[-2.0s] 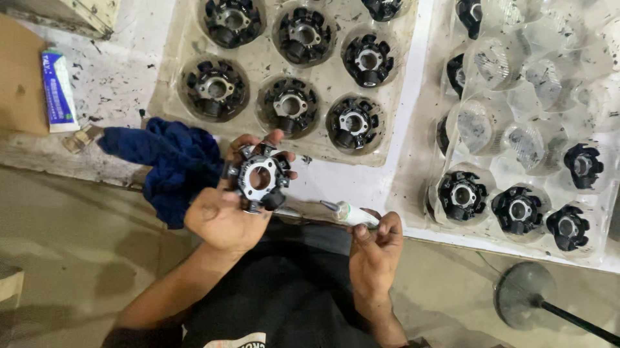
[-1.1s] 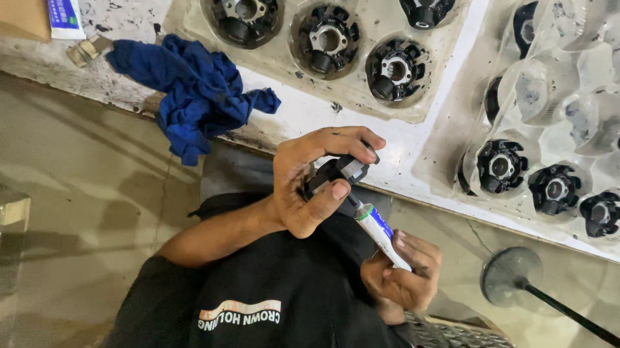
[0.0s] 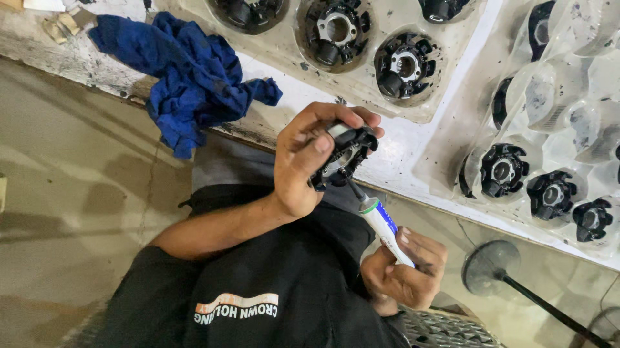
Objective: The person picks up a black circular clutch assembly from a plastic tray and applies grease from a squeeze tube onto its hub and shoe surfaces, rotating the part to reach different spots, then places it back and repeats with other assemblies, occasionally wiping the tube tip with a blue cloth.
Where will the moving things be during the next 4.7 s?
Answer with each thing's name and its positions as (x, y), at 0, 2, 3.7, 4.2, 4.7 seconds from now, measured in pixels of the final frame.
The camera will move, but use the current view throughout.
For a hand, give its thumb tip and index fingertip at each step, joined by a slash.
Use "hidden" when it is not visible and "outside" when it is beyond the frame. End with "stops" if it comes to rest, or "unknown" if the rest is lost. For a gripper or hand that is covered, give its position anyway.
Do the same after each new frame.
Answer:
white and blue squeeze tube: (385, 228) (397, 172) (378, 172) (397, 166) (375, 229)
black circular clutch assembly: hidden hidden hidden (279, 80) (314, 181)
right hand: (397, 236)/(400, 265) (392, 192)/(407, 209) (376, 183)/(381, 202) (397, 180)/(415, 193) (390, 236)/(403, 265)

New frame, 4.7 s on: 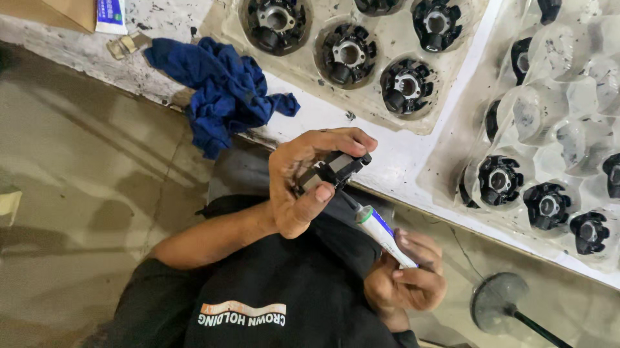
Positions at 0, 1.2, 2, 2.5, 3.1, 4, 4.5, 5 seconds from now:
white and blue squeeze tube: (383, 234) (379, 237) (393, 239) (387, 232) (381, 227) (375, 212) (368, 208) (389, 174)
left hand: (327, 187)/(351, 150) (331, 174)/(351, 156) (294, 140)/(333, 132) (301, 140)/(337, 139) (302, 136)/(339, 137) unknown
right hand: (397, 240)/(410, 268) (377, 252)/(393, 275) (405, 241)/(409, 273) (368, 259)/(401, 270) (373, 250)/(397, 266) (363, 224)/(374, 236) (357, 221)/(370, 231) (391, 186)/(393, 205)

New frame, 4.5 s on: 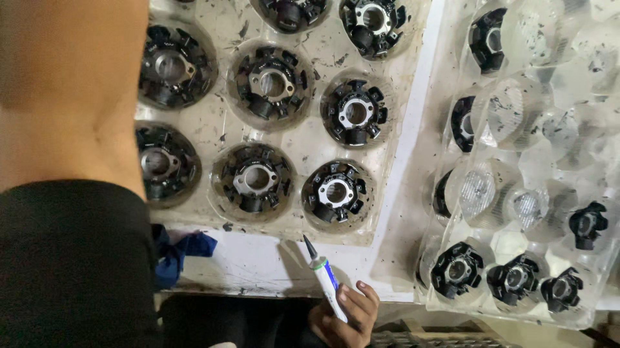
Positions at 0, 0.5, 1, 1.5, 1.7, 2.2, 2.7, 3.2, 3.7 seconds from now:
white and blue squeeze tube: (328, 285) (339, 260) (342, 251) (269, 280) (173, 237) (56, 225) (84, 239) stops
blue cloth: (177, 251) (177, 251) (142, 209) outside outside (6, 215) stops
clear plastic tray with four assemblies: (538, 159) (538, 159) (538, 159) (538, 159) (538, 159) (538, 159) (538, 159) (534, 196) (525, 171)
right hand: (319, 301)/(333, 317) (345, 271)/(350, 291) (348, 261)/(360, 283) (283, 285)/(308, 304) (200, 242)/(226, 248) (89, 226)/(74, 223) (415, 320)/(436, 324) outside outside

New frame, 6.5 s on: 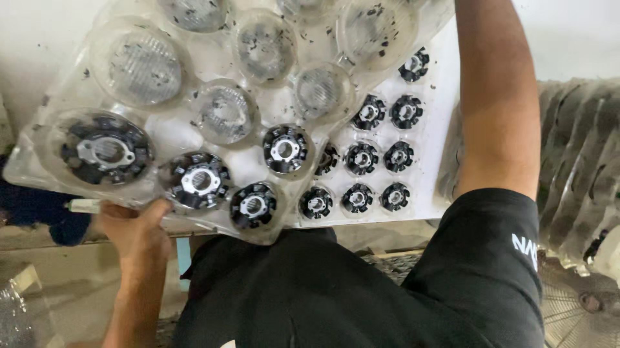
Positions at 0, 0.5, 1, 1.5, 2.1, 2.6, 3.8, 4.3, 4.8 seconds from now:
clear plastic tray with four assemblies: (228, 87) (385, 108) (384, 112) (395, 102) (406, 103) (412, 110) (424, 129) (430, 125) (430, 120)
left hand: (169, 200)/(134, 170) (325, 221)/(317, 216) (256, 209)/(250, 189) (312, 186)/(301, 161) (322, 181)/(316, 152) (329, 10)/outside (325, 15)/outside unknown

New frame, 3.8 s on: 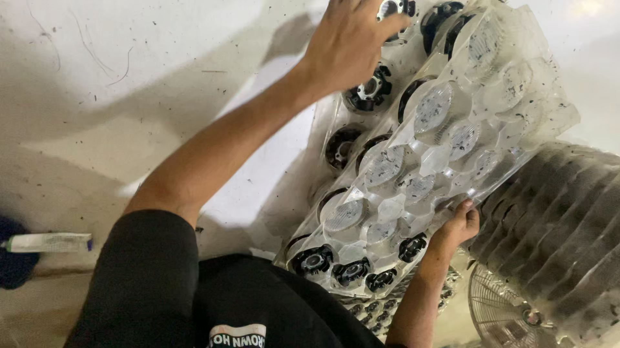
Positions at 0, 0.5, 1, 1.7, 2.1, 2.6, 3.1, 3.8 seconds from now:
white and blue squeeze tube: (48, 243) (48, 243) (48, 243) (48, 243) (63, 215) (199, 305) (193, 317) (195, 319)
black circular clutch assembly: (395, 17) hidden hidden outside outside outside outside outside
right hand: (471, 198)/(461, 194) (477, 194)/(466, 191) (468, 243)/(485, 249) (78, 243)/(68, 231) (79, 213)/(74, 200) (210, 305)/(226, 311) (207, 314)/(218, 333) (208, 317)/(216, 336)

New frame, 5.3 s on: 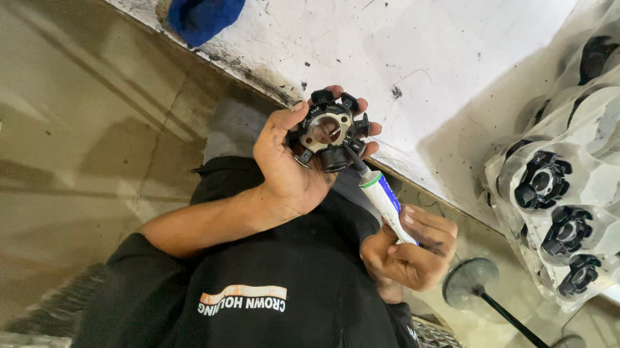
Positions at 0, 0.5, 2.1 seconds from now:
white and blue squeeze tube: (385, 203) (383, 199) outside
black circular clutch assembly: (327, 130) (334, 126) outside
right hand: (398, 214)/(404, 246) (393, 207)/(402, 239) outside

